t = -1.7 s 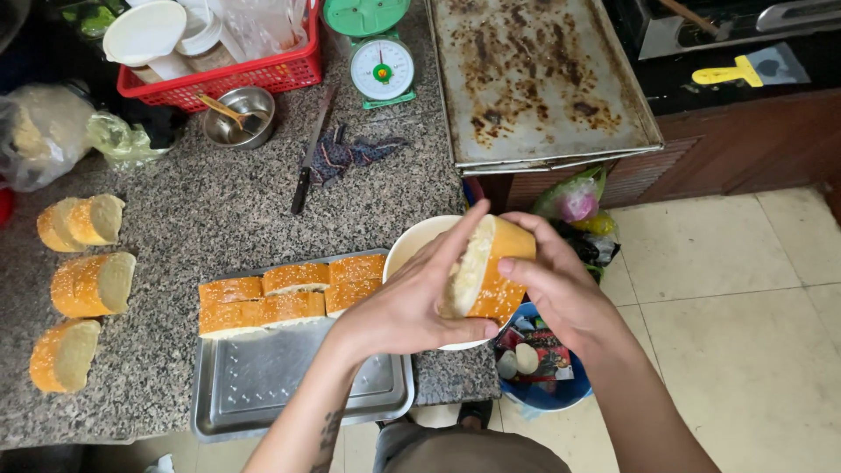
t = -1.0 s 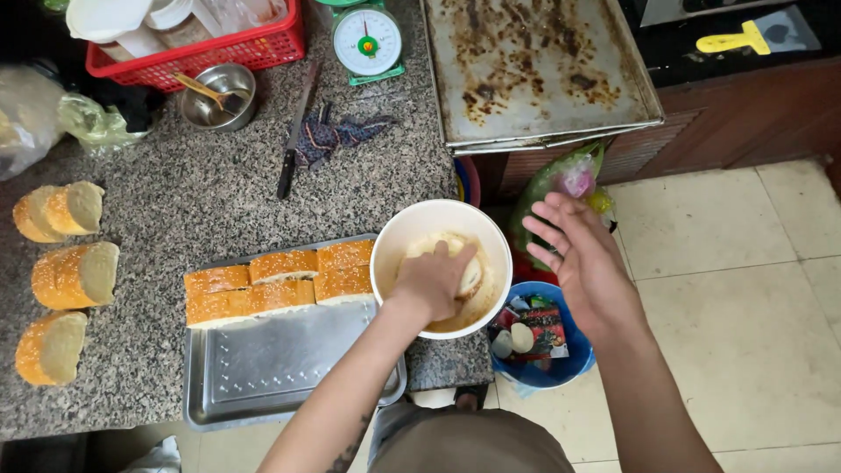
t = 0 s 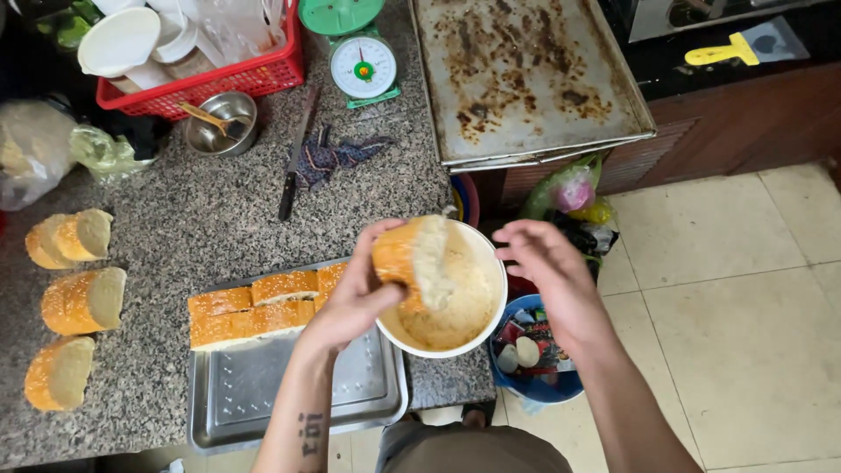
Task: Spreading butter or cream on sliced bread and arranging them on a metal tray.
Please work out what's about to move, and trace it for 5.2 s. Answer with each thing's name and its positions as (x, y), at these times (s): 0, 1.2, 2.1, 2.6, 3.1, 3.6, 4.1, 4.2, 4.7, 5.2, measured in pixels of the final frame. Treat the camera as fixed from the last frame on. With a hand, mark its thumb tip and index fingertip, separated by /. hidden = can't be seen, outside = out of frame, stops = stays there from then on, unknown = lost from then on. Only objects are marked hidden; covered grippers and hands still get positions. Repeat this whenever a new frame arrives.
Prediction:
sesame bread slice: (413, 263) (340, 307) (229, 374) (240, 368) (232, 361) stops
sesame bread slice: (59, 373) (59, 373) (59, 373) (59, 373) (59, 373) (89, 360) (53, 359) (29, 372) (159, 345) (295, 286)
left hand: (409, 292)/(408, 219) (324, 340)/(313, 262) (205, 403)/(203, 383) (210, 401)/(213, 378) (77, 407)/(79, 411) (58, 372)/(100, 393) (39, 362)/(21, 396) (22, 374)/outside (83, 358)/(92, 335) (301, 313)/(225, 262)
right hand: (519, 238)/(506, 226) (394, 244)/(406, 214) (269, 366)/(285, 359) (278, 356)/(302, 354) (278, 364)/(309, 358) (186, 314)/(203, 306) (222, 311)/(224, 305) (221, 312)/(223, 306) (198, 381)/(204, 296) (475, 262)/(496, 227)

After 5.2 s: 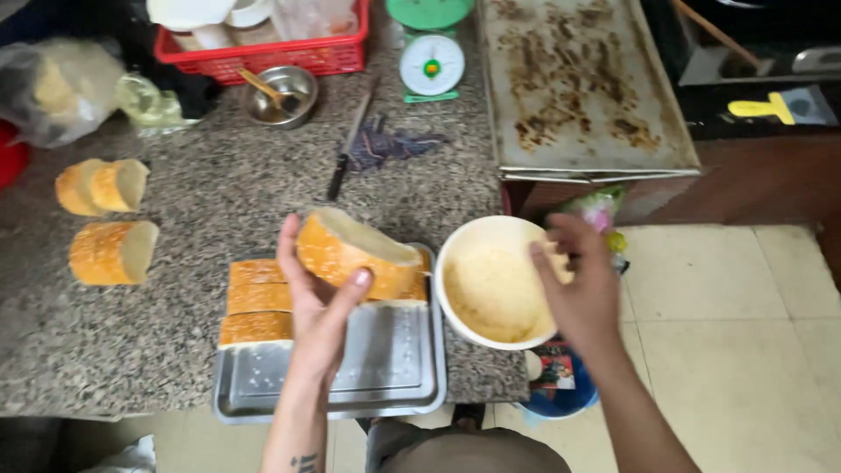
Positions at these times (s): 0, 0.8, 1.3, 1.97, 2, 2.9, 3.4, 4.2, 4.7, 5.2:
sesame bread slice: (357, 255) (376, 240) (412, 231) (532, 248) (531, 248) (522, 250) (494, 249) (526, 256) (532, 254) (512, 258)
white plastic tub of butter: (501, 282) (602, 250) (576, 243) (566, 260) stops
left hand: (368, 279)/(294, 223) (397, 263)/(326, 200) (445, 255)/(370, 182) (530, 289)/(543, 223) (529, 289)/(542, 226) (527, 288)/(530, 219) (470, 271)/(483, 185) (530, 292)/(541, 238) (537, 294)/(543, 234) (486, 274)/(505, 194)
right hand: (526, 255)/(550, 224) (640, 262)/(651, 249) (606, 257)/(615, 254) (604, 238)/(584, 266) (608, 240)/(586, 266) (632, 246)/(616, 257) (546, 250)/(547, 234) (649, 226)/(638, 224) (653, 243)/(642, 240) (554, 245)/(562, 228)

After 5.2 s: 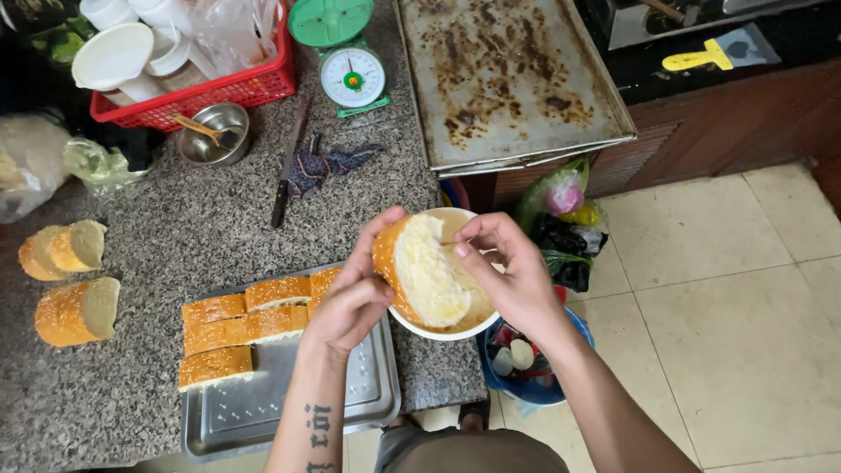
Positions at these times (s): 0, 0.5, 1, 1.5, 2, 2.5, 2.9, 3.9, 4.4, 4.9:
sesame bread slice: (420, 271) (428, 289) (416, 256) (482, 236) (454, 250) (458, 254) (457, 257) (405, 255) (377, 242) (376, 241)
left hand: (387, 294)/(399, 210) (395, 309)/(413, 224) (395, 290)/(384, 202) (453, 295)/(428, 237) (453, 300)/(465, 213) (456, 303)/(463, 241) (455, 303)/(459, 243) (387, 288)/(388, 207) (365, 277)/(355, 197) (365, 275)/(354, 195)
right hand: (454, 253)/(461, 235) (450, 247)/(474, 227) (485, 240)/(481, 215) (512, 234)/(503, 199) (519, 227)/(514, 203) (561, 228)/(548, 217) (557, 233)/(546, 225) (453, 290)/(459, 268) (457, 290)/(452, 286) (425, 315)/(407, 272)

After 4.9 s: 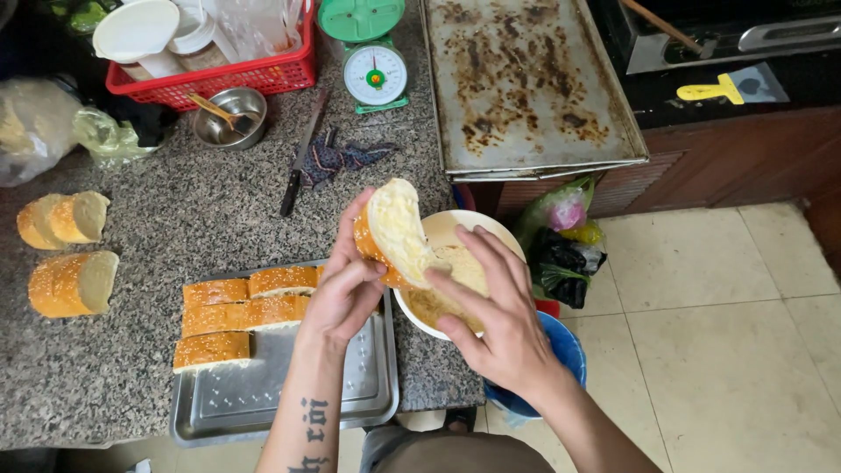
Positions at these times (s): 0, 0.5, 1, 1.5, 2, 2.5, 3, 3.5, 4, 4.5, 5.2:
sesame bread slice: (397, 236) (345, 266) (288, 367) (298, 351) (304, 350) (289, 346) stops
sesame bread slice: (87, 282) (87, 282) (87, 282) (87, 282) (87, 282) (87, 282) (86, 282) (71, 275) (177, 281) (337, 246) (488, 262)
left hand: (380, 270)/(373, 190) (329, 297)/(301, 235) (275, 381)/(244, 373) (272, 375)/(263, 360) (280, 379)/(271, 362) (104, 349)/(111, 347) (68, 292)/(96, 293) (79, 270)/(64, 299) (142, 279)/(138, 246) (358, 285)/(319, 193) (488, 305)/(496, 244)
right hand: (440, 314)/(424, 270) (421, 286)/(427, 235) (323, 369)/(332, 357) (325, 349)/(340, 348) (326, 345)/(343, 350) (309, 334)/(322, 327) (301, 263)/(299, 265) (300, 273)/(295, 274) (235, 319)/(251, 259) (443, 276)/(446, 237) (609, 261)/(604, 254)

